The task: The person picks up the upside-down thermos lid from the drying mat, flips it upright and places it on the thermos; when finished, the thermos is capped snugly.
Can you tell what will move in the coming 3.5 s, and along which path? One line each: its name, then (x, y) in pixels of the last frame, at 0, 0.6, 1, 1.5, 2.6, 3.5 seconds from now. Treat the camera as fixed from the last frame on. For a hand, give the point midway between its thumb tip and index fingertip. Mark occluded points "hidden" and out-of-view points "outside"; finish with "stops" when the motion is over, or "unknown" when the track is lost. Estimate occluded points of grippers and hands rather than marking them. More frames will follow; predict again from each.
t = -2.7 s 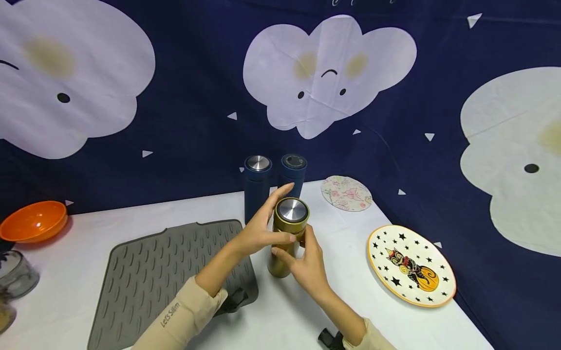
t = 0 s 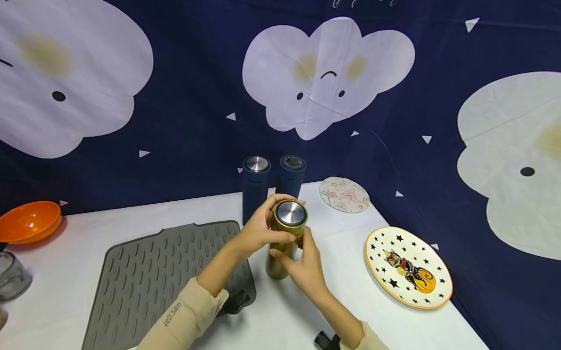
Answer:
left hand: (294, 215) (294, 212) (297, 215) (295, 215) (294, 226) (273, 218)

